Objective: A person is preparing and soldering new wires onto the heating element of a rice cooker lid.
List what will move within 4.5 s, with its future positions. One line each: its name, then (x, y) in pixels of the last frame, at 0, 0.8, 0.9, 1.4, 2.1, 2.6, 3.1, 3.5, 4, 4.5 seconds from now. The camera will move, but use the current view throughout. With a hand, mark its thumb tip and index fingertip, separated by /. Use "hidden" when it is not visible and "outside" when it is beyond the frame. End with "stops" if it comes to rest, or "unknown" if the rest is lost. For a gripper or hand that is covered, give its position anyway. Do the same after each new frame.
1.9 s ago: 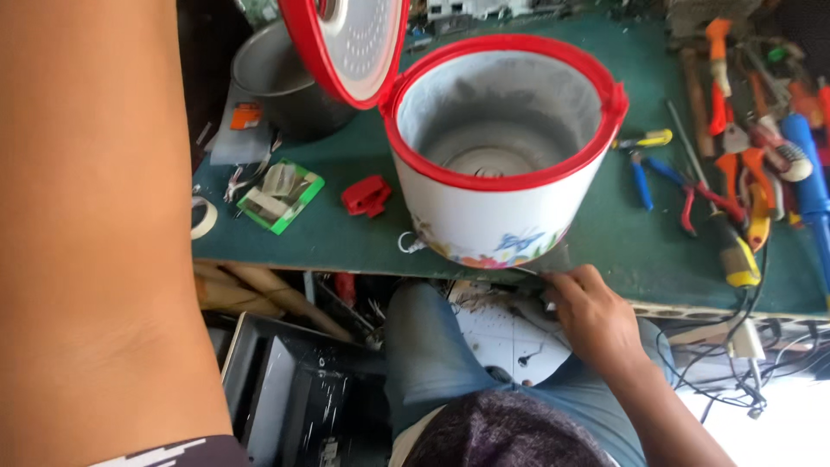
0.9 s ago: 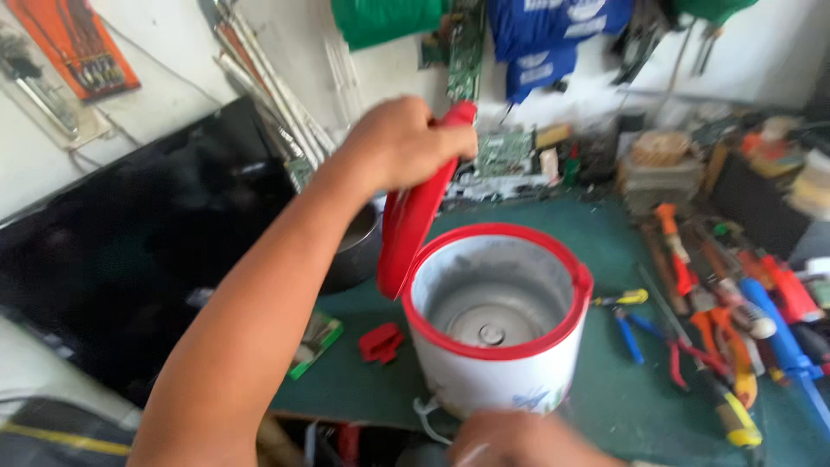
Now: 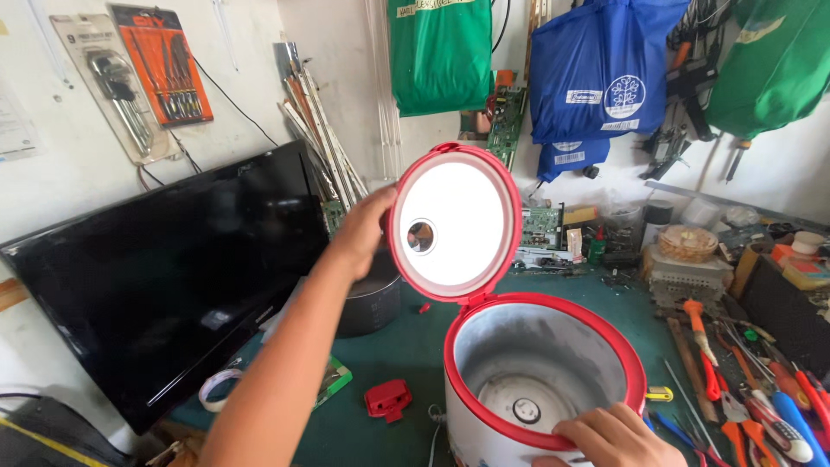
red and white rice cooker with hinged lid: (538, 376) (556, 377) (557, 378) (561, 381) (554, 394) (564, 336) (558, 287) (558, 273) (565, 278) (569, 267)
thin metal tweezers: hidden hidden hidden (618, 374) (587, 350) (650, 338) (566, 221) (561, 172) (541, 136) (526, 134)
left hand: (393, 189)/(414, 187) (394, 251)/(388, 220) (403, 270)/(391, 228) (410, 272)/(397, 232) (391, 240)/(402, 230) (392, 233)/(391, 223) (414, 193)/(414, 196) (428, 184)/(429, 182) (473, 143)/(459, 167) (475, 137)/(464, 163)
right hand: (539, 457)/(554, 433) (671, 446)/(637, 410) (701, 461)/(660, 409) (628, 387)/(616, 373) (594, 378)/(588, 350) (648, 350)/(644, 340) (567, 233)/(557, 218) (555, 172)/(546, 176) (511, 139)/(523, 135) (500, 137)/(509, 134)

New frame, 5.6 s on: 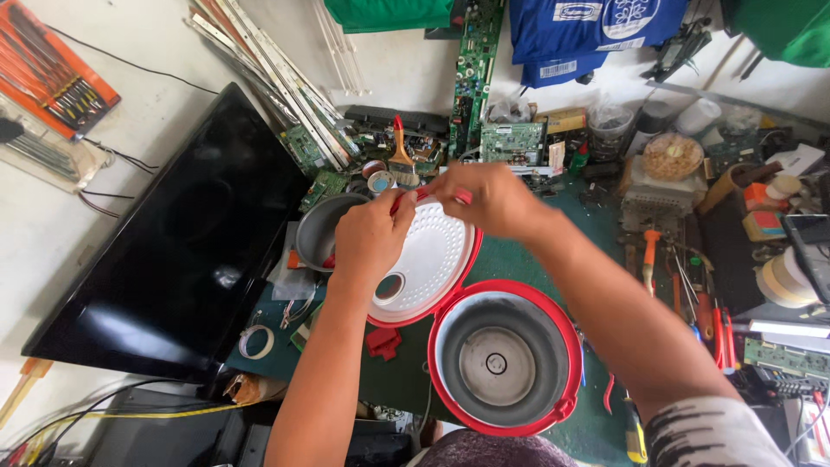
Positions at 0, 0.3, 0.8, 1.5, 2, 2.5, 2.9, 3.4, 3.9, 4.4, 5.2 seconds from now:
thin metal tweezers: (454, 198) (465, 200) (469, 192) (484, 181) (510, 205) (529, 182) (530, 170) (534, 234) (542, 174) (540, 233) (530, 205)
left hand: (414, 198)/(404, 201) (415, 199)/(407, 200) (410, 199)/(401, 201) (420, 203)/(413, 200) (424, 196)/(422, 195) (444, 198)/(442, 192) (447, 201)/(442, 194) (444, 203)/(440, 198) (449, 204)/(445, 199) (447, 206)/(443, 199) (470, 190)/(454, 195)
right hand: (440, 203)/(438, 196) (450, 201)/(460, 199) (449, 195)/(447, 185) (465, 195)/(473, 190) (476, 200)/(483, 206) (504, 195)/(512, 192) (506, 191)/(507, 184) (503, 215)/(508, 228) (513, 200)/(523, 196) (508, 216)/(510, 221) (504, 203)/(510, 200)

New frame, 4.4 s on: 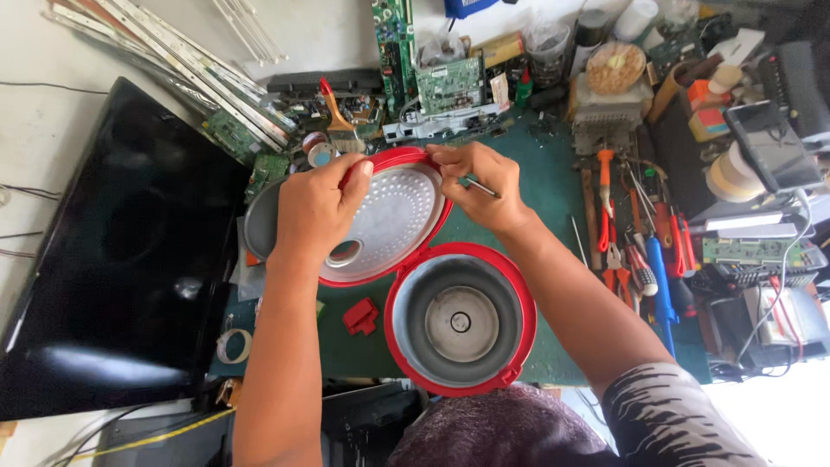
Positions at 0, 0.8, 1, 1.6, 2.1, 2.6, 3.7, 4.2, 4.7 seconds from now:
red and white rice cooker with hinged lid: (459, 318) (466, 317) (467, 315) (468, 312) (472, 317) (480, 317) (476, 315) stops
thin metal tweezers: (473, 183) (460, 153) (465, 166) (470, 188) (474, 127) (476, 169) (485, 188) (487, 153) (485, 196)
left hand: (369, 174)/(366, 166) (388, 152)/(378, 160) (408, 147)/(398, 163) (398, 155)/(387, 179) (412, 158)/(386, 187) (408, 158)/(393, 184) (407, 160)/(406, 173) (409, 159)/(411, 173) (407, 159)/(413, 166)
right hand: (437, 171)/(440, 177) (433, 158)/(438, 153) (437, 166)/(441, 162) (441, 171)/(446, 179) (451, 154)/(470, 146) (448, 173)/(457, 173) (457, 184)/(467, 185) (463, 172)/(473, 166) (455, 185)/(465, 187)

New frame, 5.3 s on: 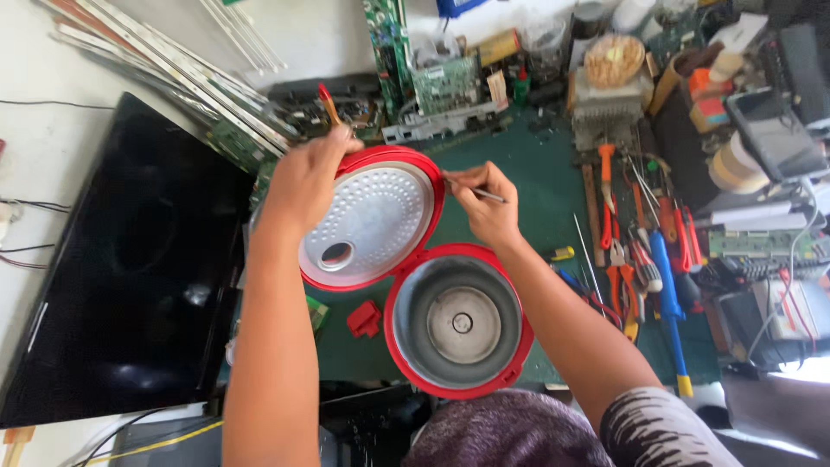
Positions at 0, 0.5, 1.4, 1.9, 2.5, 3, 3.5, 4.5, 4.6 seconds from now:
red and white rice cooker with hinged lid: (458, 319) (454, 320) (454, 316) (460, 331) (462, 305) (490, 325) (447, 275) (459, 339) (460, 339)
thin metal tweezers: (476, 191) (492, 202) (490, 239) (496, 246) (527, 303) (523, 305) (512, 305) (537, 295) (537, 289)
left hand: (348, 134)/(363, 150) (292, 252)/(297, 231) (398, 314)/(386, 286) (392, 330)/(375, 299) (398, 311)/(390, 290) unknown
right hand: (450, 185)/(460, 187) (468, 200)/(479, 199) (468, 237)/(471, 239) (474, 250)/(479, 249) (505, 298)/(510, 300) (509, 304)/(513, 302) (495, 304)/(497, 301) (512, 290)/(518, 289) (508, 284)/(515, 285)

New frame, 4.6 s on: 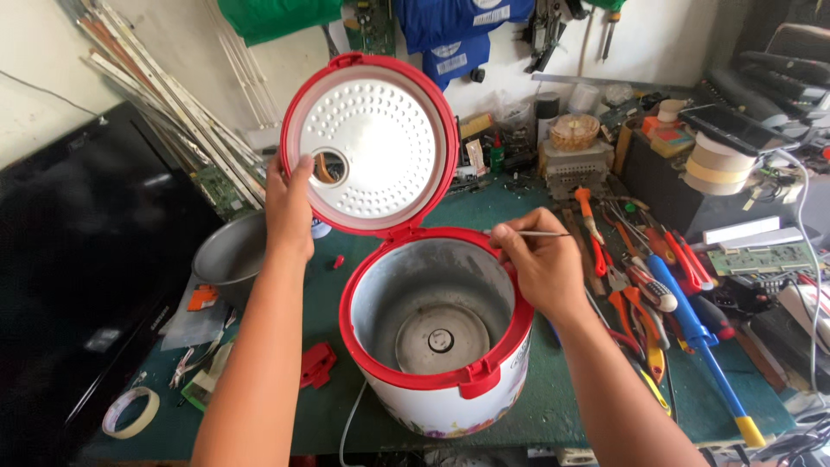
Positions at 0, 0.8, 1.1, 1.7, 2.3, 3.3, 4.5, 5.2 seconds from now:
red and white rice cooker with hinged lid: (437, 324) (431, 315) (433, 281) (434, 245) (439, 252) (438, 286) (429, 265) (432, 233)
thin metal tweezers: (529, 233) (507, 252) (507, 271) (515, 189) (499, 215) (497, 211) (487, 204) (483, 176)
left hand: (306, 153)/(286, 143) (277, 131)/(300, 143) (265, 101)/(304, 122) (382, 42)/(370, 67) (298, 98)/(307, 117) (345, 259)/(340, 254) (291, 121)/(305, 128) (273, 135)/(290, 143)
right hand: (495, 228)/(503, 235) (477, 252)/(485, 251) (483, 271)/(489, 272) (492, 186)/(495, 188) (481, 213)/(478, 209) (478, 211)/(476, 205) (471, 205)/(467, 199) (463, 177)/(463, 174)

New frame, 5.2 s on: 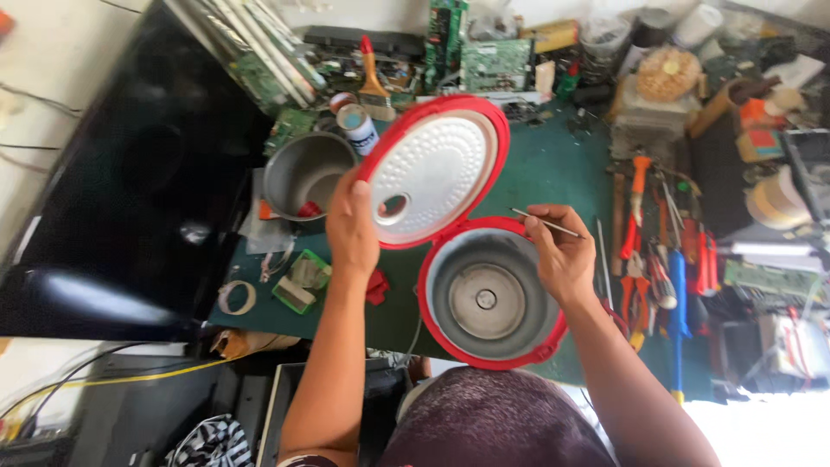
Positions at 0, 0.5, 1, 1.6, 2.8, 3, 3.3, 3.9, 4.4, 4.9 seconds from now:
red and white rice cooker with hinged lid: (493, 292) (495, 294) (494, 274) (515, 256) (522, 251) (524, 251) stops
thin metal tweezers: (547, 223) (472, 203) (565, 278) (580, 224) (409, 240) (413, 238) (410, 236) (414, 236) (420, 239) (424, 238)
left hand: (364, 187)/(373, 171) (359, 185)/(363, 170) (318, 220)/(316, 198) (356, 263)/(343, 226) (344, 254)/(329, 211) (344, 256)/(329, 212) (348, 254)/(333, 212) (353, 254)/(337, 211) (358, 254)/(342, 211) (360, 255)/(342, 208)
right hand: (529, 220)/(530, 212) (444, 202)/(452, 196) (544, 276)/(549, 272) (561, 223)/(562, 220) (374, 238)/(388, 240) (378, 238)/(391, 239) (376, 238)/(390, 242) (379, 234)/(393, 240) (389, 233)/(403, 241) (390, 232)/(406, 238)

